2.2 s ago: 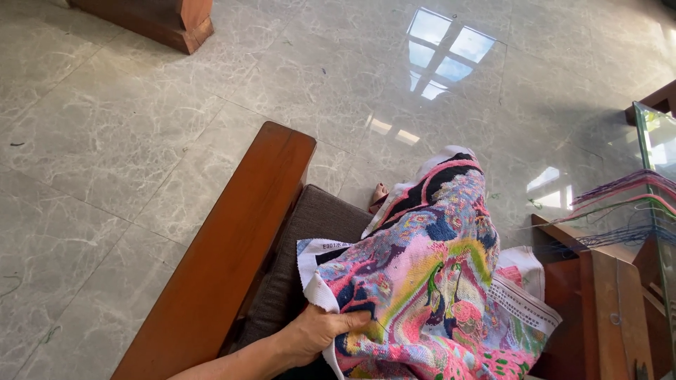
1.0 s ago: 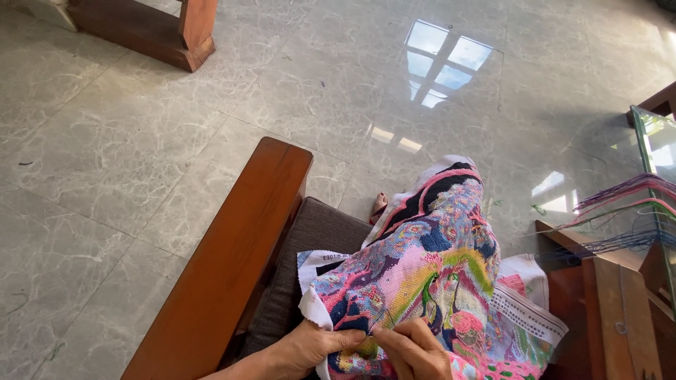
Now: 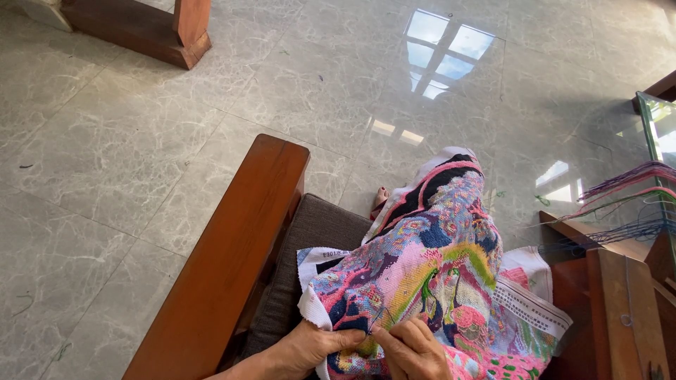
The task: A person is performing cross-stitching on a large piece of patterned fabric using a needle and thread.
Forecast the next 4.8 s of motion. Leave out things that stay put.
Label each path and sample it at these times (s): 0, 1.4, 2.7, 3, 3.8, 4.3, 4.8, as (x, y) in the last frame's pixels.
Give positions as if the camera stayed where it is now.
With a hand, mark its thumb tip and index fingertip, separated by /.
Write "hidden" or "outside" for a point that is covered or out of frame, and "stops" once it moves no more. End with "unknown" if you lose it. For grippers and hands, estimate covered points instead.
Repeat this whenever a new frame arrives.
sewing needle with dark thread: (371, 334) (371, 335) (371, 329) (381, 317) hidden hidden hidden
left hand: (368, 333)/(372, 299) (364, 330)/(367, 319) (367, 326)/(360, 283) (368, 326)/(371, 298) (370, 337)/(374, 304) (368, 309)/(369, 283) (364, 323)/(363, 298)
right hand: (383, 341)/(374, 329) (382, 333)/(372, 334) (373, 331)/(375, 332) (385, 328)/(384, 329) unknown

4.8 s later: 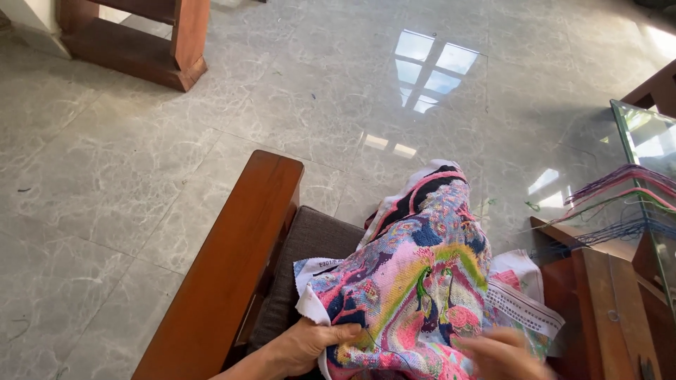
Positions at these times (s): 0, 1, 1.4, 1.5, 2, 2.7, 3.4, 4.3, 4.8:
sewing needle with dark thread: hidden (367, 327) (367, 329) (366, 328) (370, 329) (385, 328) (383, 328) hidden hidden
left hand: (359, 323)/(358, 300) (361, 324)/(361, 291) (364, 326)/(364, 292) (363, 326)/(362, 291) (364, 323)/(358, 288) (380, 322)/(394, 320) (380, 321)/(391, 323) (367, 334)/(371, 303) (353, 336)/(363, 317)
right hand: (432, 340)/(427, 331) (379, 332)/(371, 323) (377, 333)/(370, 323) (375, 332)/(370, 323) (374, 330)/(373, 328) (387, 332)/(389, 326) (386, 332)/(388, 329) (364, 320)/(362, 317) (610, 92)/(612, 99)

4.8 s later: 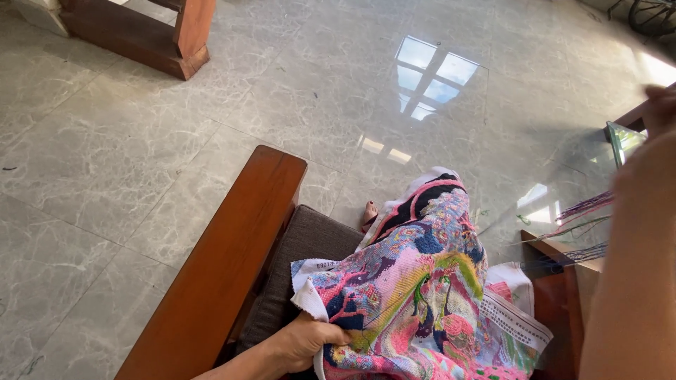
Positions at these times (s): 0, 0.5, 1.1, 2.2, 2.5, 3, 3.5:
sewing needle with dark thread: hidden (370, 326) (474, 196) (372, 330) stops
left hand: (350, 339)/(360, 319) (351, 342)/(364, 314) (350, 341)/(367, 310) (365, 325)/(370, 308) (365, 325)/(369, 300) (366, 327)/(368, 301) (366, 328)/(369, 315)
right hand: (615, 113)/(616, 120) (376, 316)/(373, 321) (474, 201)/(491, 195) (382, 334)/(376, 326) (383, 333)/(376, 325) (381, 334)/(376, 327) (375, 334)/(375, 330)

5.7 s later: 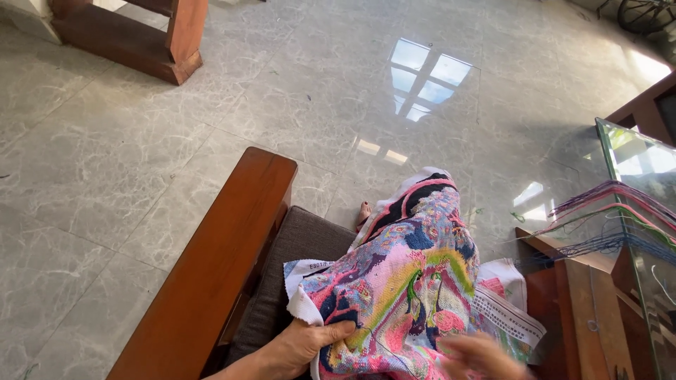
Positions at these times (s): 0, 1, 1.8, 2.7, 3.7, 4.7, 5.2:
sewing needle with dark thread: hidden (373, 341) (364, 331) (363, 333) (362, 330) (354, 320) (350, 314)
left hand: (353, 322)/(353, 296) (356, 327)/(350, 294) (362, 333)/(360, 306) (355, 331)/(349, 288) (360, 326)/(358, 294) (349, 328)/(351, 308) (349, 329)/(353, 312)
right hand: (443, 365)/(442, 338) (365, 349)/(373, 357) (375, 332)/(367, 325) (373, 329)/(366, 326) (372, 326)/(368, 327) (559, 167)/(540, 163) (367, 315)/(352, 316)

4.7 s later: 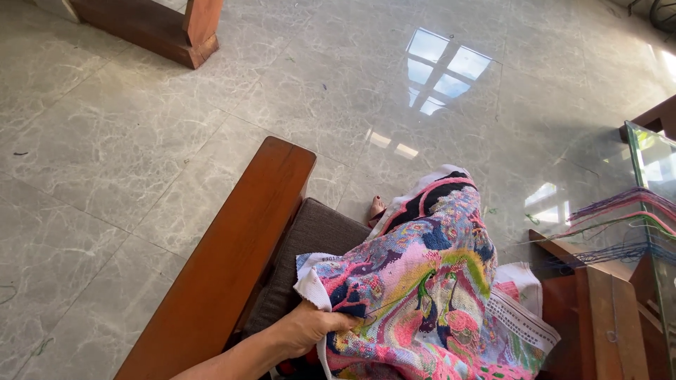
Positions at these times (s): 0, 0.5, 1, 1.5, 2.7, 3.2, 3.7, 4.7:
sewing needle with dark thread: (371, 316) (368, 311) (426, 231) (409, 295) (373, 322) stops
left hand: (363, 323)/(365, 303) (363, 324)/(367, 307) (365, 327)/(371, 304) (368, 316)/(369, 293) (366, 316)/(368, 291) (370, 318)/(363, 286) (369, 317)/(363, 278) (370, 314)/(372, 283)
right hand: (596, 171)/(575, 165) (385, 312)/(369, 312) (429, 229)/(428, 234) (408, 304)/(405, 310) (385, 323)/(378, 317) (385, 321)/(377, 315) (379, 321)/(377, 317) (385, 319)/(390, 325)

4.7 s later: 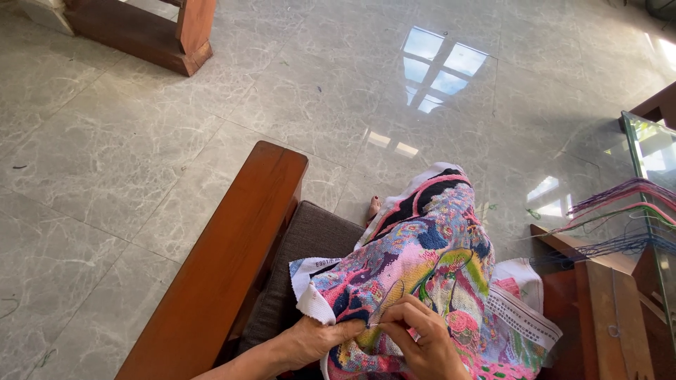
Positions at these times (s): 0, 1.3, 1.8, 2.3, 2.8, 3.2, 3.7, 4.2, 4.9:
sewing needle with dark thread: (374, 325) hidden hidden (413, 342) (371, 332) (370, 331) (374, 328) (386, 329) (381, 325)
left hand: (365, 318)/(368, 286) (368, 319)/(366, 289) (356, 303)/(353, 287) (366, 330)/(363, 297) (371, 327)/(374, 299) (373, 327)/(373, 287) (371, 324)/(361, 284) (375, 320)/(384, 319) (376, 321)/(390, 322)

